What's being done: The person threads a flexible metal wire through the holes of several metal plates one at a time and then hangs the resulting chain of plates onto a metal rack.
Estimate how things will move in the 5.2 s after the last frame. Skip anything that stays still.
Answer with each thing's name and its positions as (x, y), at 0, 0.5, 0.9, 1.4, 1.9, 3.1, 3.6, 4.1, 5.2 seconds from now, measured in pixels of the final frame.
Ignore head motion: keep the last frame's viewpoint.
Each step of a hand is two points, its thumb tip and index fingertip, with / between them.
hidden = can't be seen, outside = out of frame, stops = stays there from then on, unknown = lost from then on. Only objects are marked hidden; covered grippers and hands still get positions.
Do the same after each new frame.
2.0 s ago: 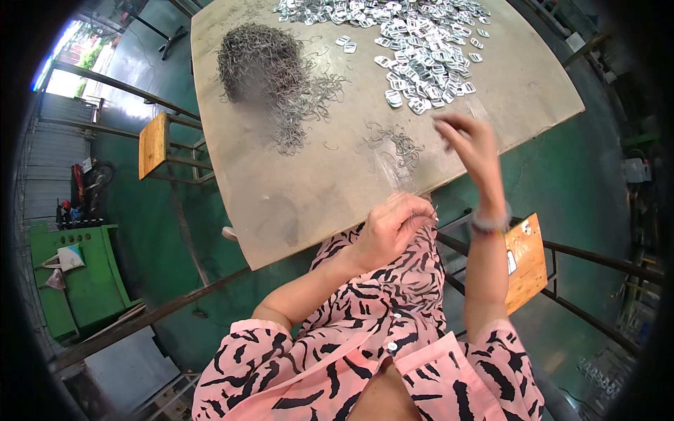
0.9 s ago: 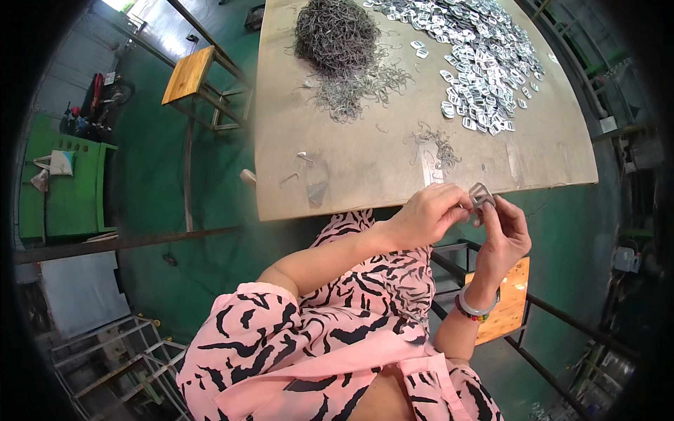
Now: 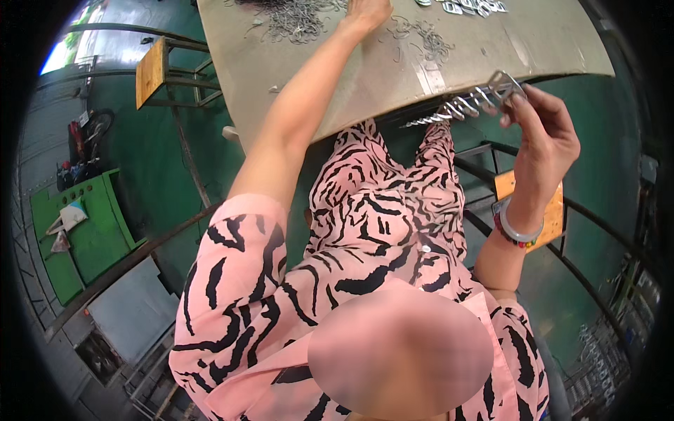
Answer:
chain of metal plates on wire hooks: (467, 104) (470, 88) (486, 96) (545, 272) outside outside hidden hidden hidden
left hand: (371, 0)/outside (499, 84)/(500, 70) (596, 116)/(598, 103) (618, 232)/(607, 236) (465, 103)/(469, 103) (459, 99)/(464, 96) (412, 68)/(407, 65) (333, 5)/(330, 2) (336, 54)/(337, 52)
right hand: (513, 98)/(518, 87) (511, 83)/(512, 69) (593, 135)/(598, 119) unknown

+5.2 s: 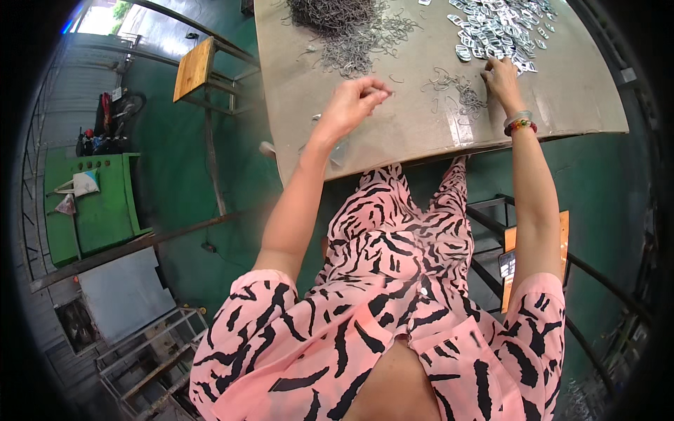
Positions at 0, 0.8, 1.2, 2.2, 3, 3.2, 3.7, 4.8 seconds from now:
chain of metal plates on wire hooks: hidden (495, 89) (500, 95) (465, 133) (485, 129) (488, 131) (496, 126) (492, 141)
left hand: (389, 95)/(389, 94) (380, 49)/(381, 45) (384, 43)/(380, 42) (469, 120)/(466, 112) (479, 131)/(481, 129) (484, 136)/(483, 130) (469, 117)/(465, 109) (491, 145)/(494, 136)
right hand: (484, 72)/(488, 65) (497, 93)/(500, 83) (503, 98)/(503, 91) (477, 128)/(479, 121) (527, 81)/(528, 73) (508, 118)/(509, 109) (510, 130)/(515, 120) (502, 149)/(507, 140)

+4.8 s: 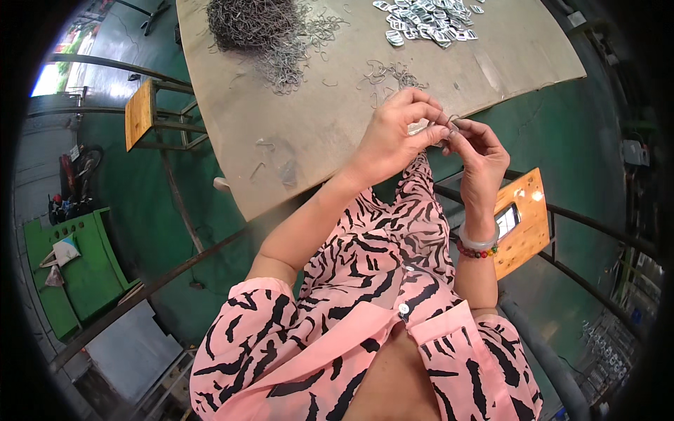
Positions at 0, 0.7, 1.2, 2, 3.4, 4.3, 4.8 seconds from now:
chain of metal plates on wire hooks: (440, 126) (439, 127) (451, 151) (450, 155) (472, 153) (473, 151) (469, 157)
left hand: (440, 132)/(441, 121) (431, 131)/(435, 127) (444, 158)/(450, 151) (446, 152)/(449, 145) (366, 100)/(384, 96) (327, 87)/(332, 76) (368, 85)/(382, 72)
right hand: (453, 132)/(457, 121) (462, 56)/(456, 50) (454, 57)/(447, 47) (451, 70)/(449, 64) (488, 156)/(494, 142) (490, 156)/(495, 141) (484, 162)/(491, 148)

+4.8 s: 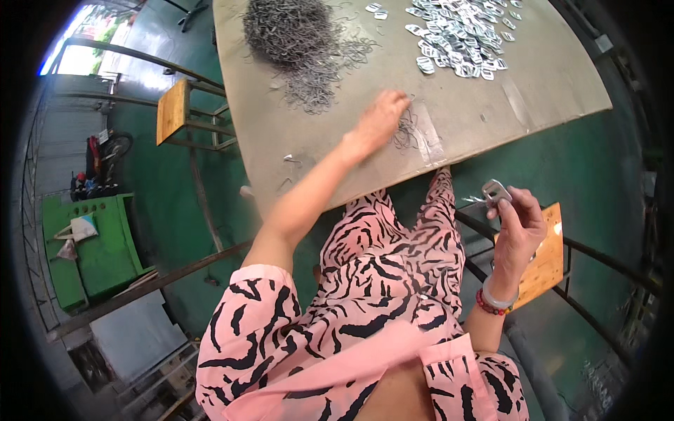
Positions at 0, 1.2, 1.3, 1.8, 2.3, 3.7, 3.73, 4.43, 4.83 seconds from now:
chain of metal plates on wire hooks: (489, 195) (483, 192) (477, 197) (462, 201) (465, 198) (483, 168) (484, 168) (469, 185) (461, 194)
left hand: (399, 110)/(413, 98) (352, 72)/(348, 68) (349, 67)/(347, 63) (345, 60)/(343, 57) (461, 196)/(461, 188) (475, 181)/(473, 174) (474, 182)/(472, 175) (358, 80)/(355, 78) (446, 148)/(447, 141)
right hand: (503, 201)/(510, 188) (496, 199)/(503, 186) (490, 201)/(497, 190) (475, 206)/(482, 193) (471, 199)/(476, 190) (492, 172)/(500, 161) (492, 173)/(500, 162) (490, 189)/(496, 180) (482, 196)/(488, 189)

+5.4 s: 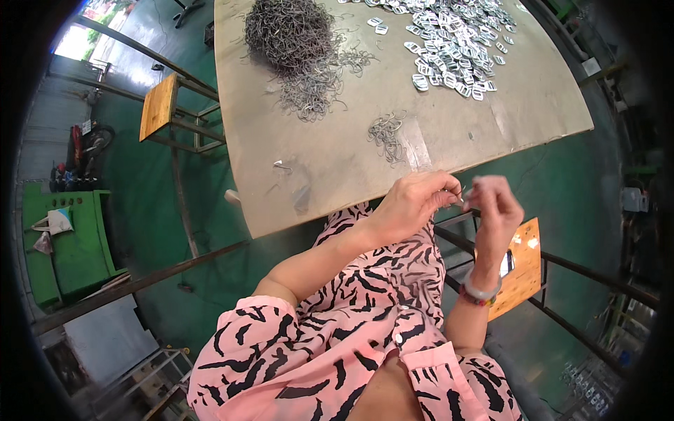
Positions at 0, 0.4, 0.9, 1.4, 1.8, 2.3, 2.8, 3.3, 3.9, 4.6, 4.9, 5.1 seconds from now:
chain of metal plates on wire hooks: (461, 201) (448, 201) (440, 196) (457, 186) (437, 196) (436, 207) (443, 211) (437, 198) (455, 180) (439, 198) stops
slotted metal plate: (420, 82) (421, 82) (453, 143) (461, 184) (449, 195) (447, 204) hidden hidden hidden hidden hidden hidden
slotted metal plate: hidden hidden (425, 88) (425, 88) (425, 88) (425, 88) (425, 88) (425, 88) (456, 175) (453, 192) stops
left hand: (451, 199)/(453, 191) (441, 200)/(444, 193) (445, 199)/(447, 191) (444, 204)/(443, 195) (346, 98)/(346, 93) (413, 152)/(412, 146) (442, 204)/(442, 198) (430, 200)/(434, 193) (447, 194)/(445, 186) (353, 92)/(347, 87) (345, 89)/(343, 86) (378, 102)/(379, 98)
right hand: (480, 181)/(477, 176) (426, 84)/(421, 75) (460, 146)/(459, 136) (468, 194)/(472, 180) (460, 204)/(463, 192) (457, 208)/(465, 194) (450, 207)/(453, 202) (428, 99)/(429, 86) (466, 181)/(472, 160) (466, 201)/(468, 188) (463, 200)/(465, 188) (461, 202)/(463, 191)

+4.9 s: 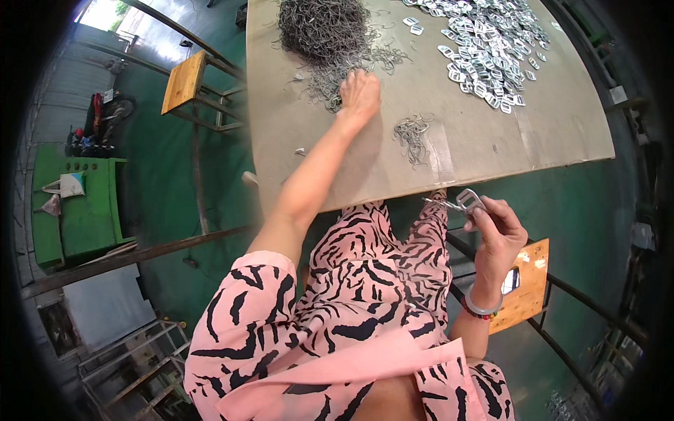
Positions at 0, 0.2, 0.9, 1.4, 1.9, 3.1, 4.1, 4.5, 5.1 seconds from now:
chain of metal plates on wire hooks: (456, 202) (455, 206) (472, 208) (480, 207) (473, 219) (455, 213) (456, 233) (478, 219) (473, 230)
left hand: (373, 85)/(371, 81) (406, 102)/(407, 98) (473, 210)/(474, 201) (471, 202)/(473, 197) (463, 214)/(470, 209) (369, 82)/(357, 82) (358, 91)/(360, 87) (348, 51)/(346, 47) (461, 224)/(462, 218)
right hand: (479, 210)/(483, 198) (478, 212)/(481, 201) (482, 214)/(488, 210) (517, 157)/(509, 154) (494, 110)/(498, 108) (489, 219)/(495, 207) (493, 238)/(499, 227) (497, 229)/(503, 219) (478, 232)/(485, 221)

